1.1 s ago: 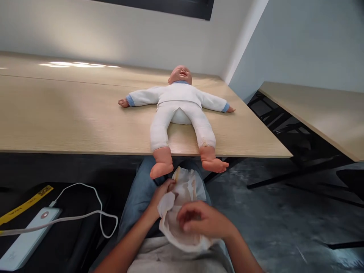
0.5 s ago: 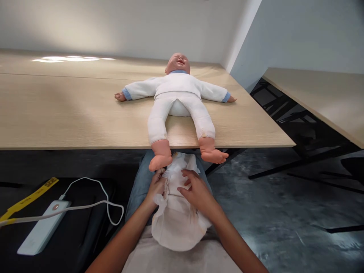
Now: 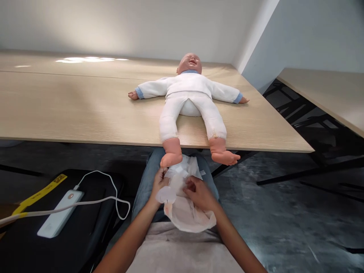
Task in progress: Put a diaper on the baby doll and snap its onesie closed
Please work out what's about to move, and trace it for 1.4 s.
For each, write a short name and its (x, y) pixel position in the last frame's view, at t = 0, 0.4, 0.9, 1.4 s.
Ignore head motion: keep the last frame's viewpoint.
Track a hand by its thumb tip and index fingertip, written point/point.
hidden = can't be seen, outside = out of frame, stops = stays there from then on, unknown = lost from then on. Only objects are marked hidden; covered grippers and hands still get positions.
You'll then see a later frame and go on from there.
left hand: (172, 176)/(168, 176) (173, 178)/(171, 178) (176, 178)/(175, 171) (175, 176)/(176, 178)
right hand: (186, 189)/(186, 186) (181, 176)/(184, 171) (185, 178)/(190, 182) (175, 193)/(173, 177)

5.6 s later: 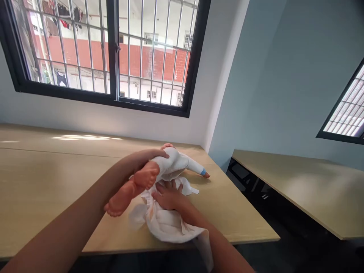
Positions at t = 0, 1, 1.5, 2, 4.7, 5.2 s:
baby doll in white onesie: hidden (169, 167) (170, 171) (169, 176) (168, 171) (168, 171)
white printed diaper: hidden (177, 195) (166, 196) (166, 196) (172, 179) (169, 176)

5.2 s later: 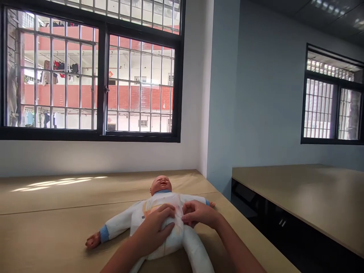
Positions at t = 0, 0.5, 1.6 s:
left hand: (171, 226)/(176, 223) (174, 247)/(175, 229) (173, 229)/(175, 226)
right hand: (181, 221)/(184, 218) (186, 250)/(190, 233) unknown

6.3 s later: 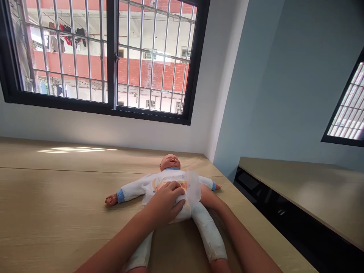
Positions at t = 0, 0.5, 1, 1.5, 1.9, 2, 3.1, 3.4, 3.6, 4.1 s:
white printed diaper: (177, 197) (176, 196) (177, 193) (176, 196) (172, 207) (172, 208) (170, 203) (170, 198) (171, 198) (174, 200)
left hand: (183, 201)/(186, 198) (183, 199)/(185, 193) (188, 206)/(189, 187) (168, 174)/(167, 178) (176, 191)/(175, 187) (177, 197)/(177, 190) unknown

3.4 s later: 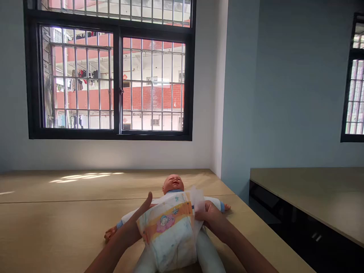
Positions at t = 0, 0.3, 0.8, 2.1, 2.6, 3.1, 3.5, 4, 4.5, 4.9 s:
white printed diaper: (170, 231) (171, 231) (175, 232) (178, 235) (178, 236) (178, 236) (178, 237) (178, 234) (180, 233) (181, 226)
left hand: (154, 196)/(171, 211) (148, 221)/(163, 216) (168, 211)/(163, 220) (172, 214)/(172, 213) (172, 215)/(172, 213) (172, 215)/(172, 213) (172, 215)/(172, 214) (166, 218)/(167, 208) (171, 209)/(170, 209) (170, 202)/(173, 201)

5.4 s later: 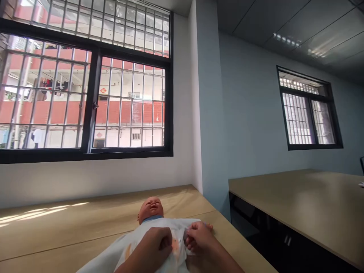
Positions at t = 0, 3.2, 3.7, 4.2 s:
white printed diaper: (168, 254) (153, 270) (149, 266) outside
left hand: (165, 248)/(167, 251) (180, 253)/(181, 260) (177, 259)/(180, 244) (173, 253)/(179, 236)
right hand: (187, 233)/(190, 234) (185, 250)/(186, 253) unknown

